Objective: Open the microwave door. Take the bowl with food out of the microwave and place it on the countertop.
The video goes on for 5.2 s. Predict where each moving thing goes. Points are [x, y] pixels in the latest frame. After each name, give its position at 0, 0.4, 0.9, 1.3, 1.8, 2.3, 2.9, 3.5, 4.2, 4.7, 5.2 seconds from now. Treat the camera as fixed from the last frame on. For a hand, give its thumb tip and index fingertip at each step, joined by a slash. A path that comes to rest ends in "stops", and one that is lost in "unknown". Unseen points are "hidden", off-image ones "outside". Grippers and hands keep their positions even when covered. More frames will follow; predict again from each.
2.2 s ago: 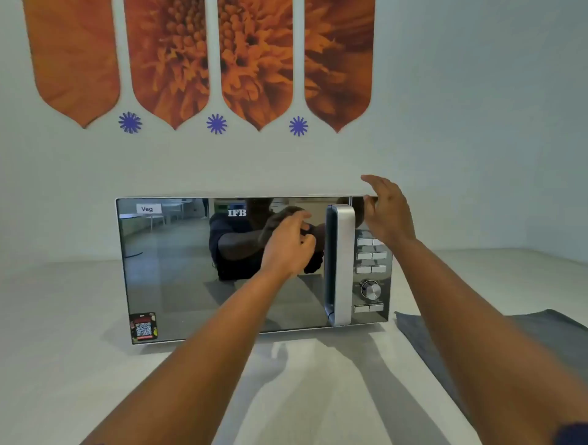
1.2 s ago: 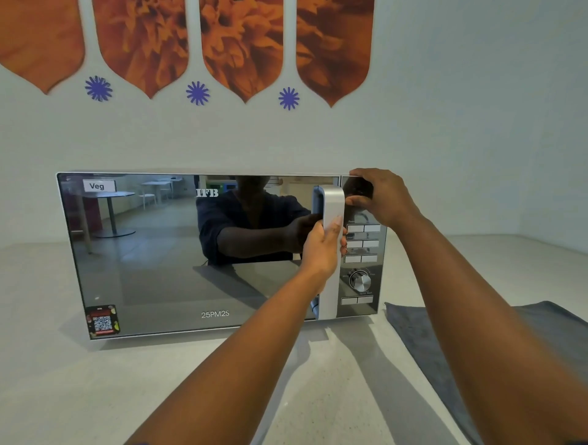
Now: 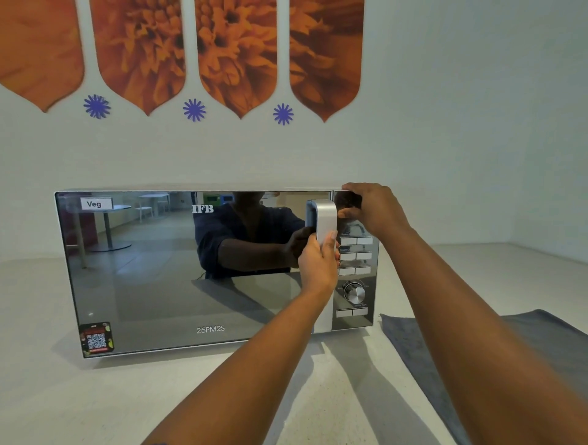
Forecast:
mirrored microwave door: [200, 268] [200, 269] [204, 271] [198, 280] [176, 300] [149, 345] [26, 422] outside [2, 312] stops
left hand: [329, 229]/[327, 236] [330, 225]/[335, 235] [339, 225]/[348, 249] [341, 229]/[353, 270] [278, 228]/[335, 297] [131, 161]/[166, 192] outside outside outside [156, 258]/[162, 255] [188, 289]/[186, 276]
right hand: [341, 212]/[344, 186] [339, 212]/[344, 188] [344, 207]/[343, 194] [342, 180]/[340, 175] [292, 168]/[271, 201] [182, 169]/[126, 213] outside unknown

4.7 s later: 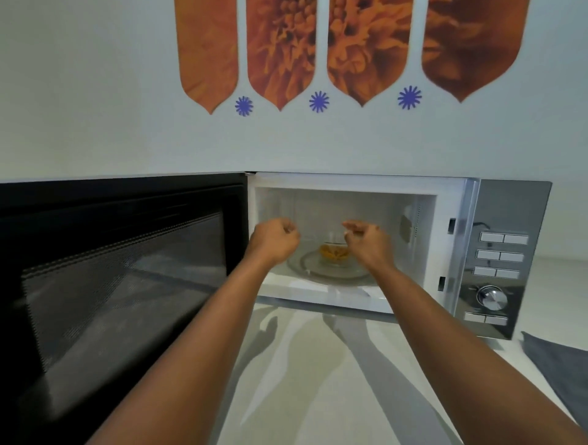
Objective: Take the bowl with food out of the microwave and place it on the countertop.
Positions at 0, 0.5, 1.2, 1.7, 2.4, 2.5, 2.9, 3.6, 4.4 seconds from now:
glass bowl of orange food: [334, 250] [334, 250] [334, 249] [342, 237] [369, 244] [373, 245] [441, 241] outside outside
left hand: [294, 230]/[297, 229] [308, 263]/[306, 252] [320, 233]/[322, 241] [324, 222]/[324, 225] [341, 236]/[336, 235] [347, 237]/[340, 233] [416, 234]/[383, 219] outside outside
right hand: [347, 233]/[342, 224] [349, 233]/[359, 236] [352, 238]/[351, 249] [359, 225]/[354, 238] [394, 230]/[385, 246] [397, 229]/[388, 245] [481, 226]/[459, 238] outside outside

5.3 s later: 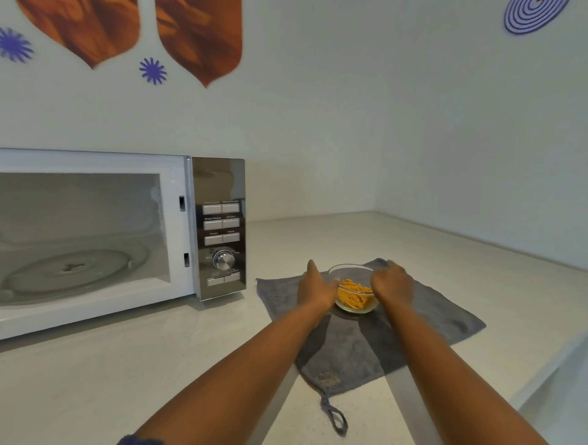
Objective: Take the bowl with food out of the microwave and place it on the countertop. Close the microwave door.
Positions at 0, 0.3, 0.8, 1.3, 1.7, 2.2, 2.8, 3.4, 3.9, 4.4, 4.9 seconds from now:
mirrored microwave door: outside outside outside outside outside outside outside outside [14, 282] [30, 263] [44, 253]
left hand: [337, 276]/[308, 258] [291, 252]/[266, 222] [69, 193]/[8, 109] unknown
right hand: [384, 272]/[383, 269] [345, 232]/[347, 216] [168, 185]/[154, 157] outside unknown

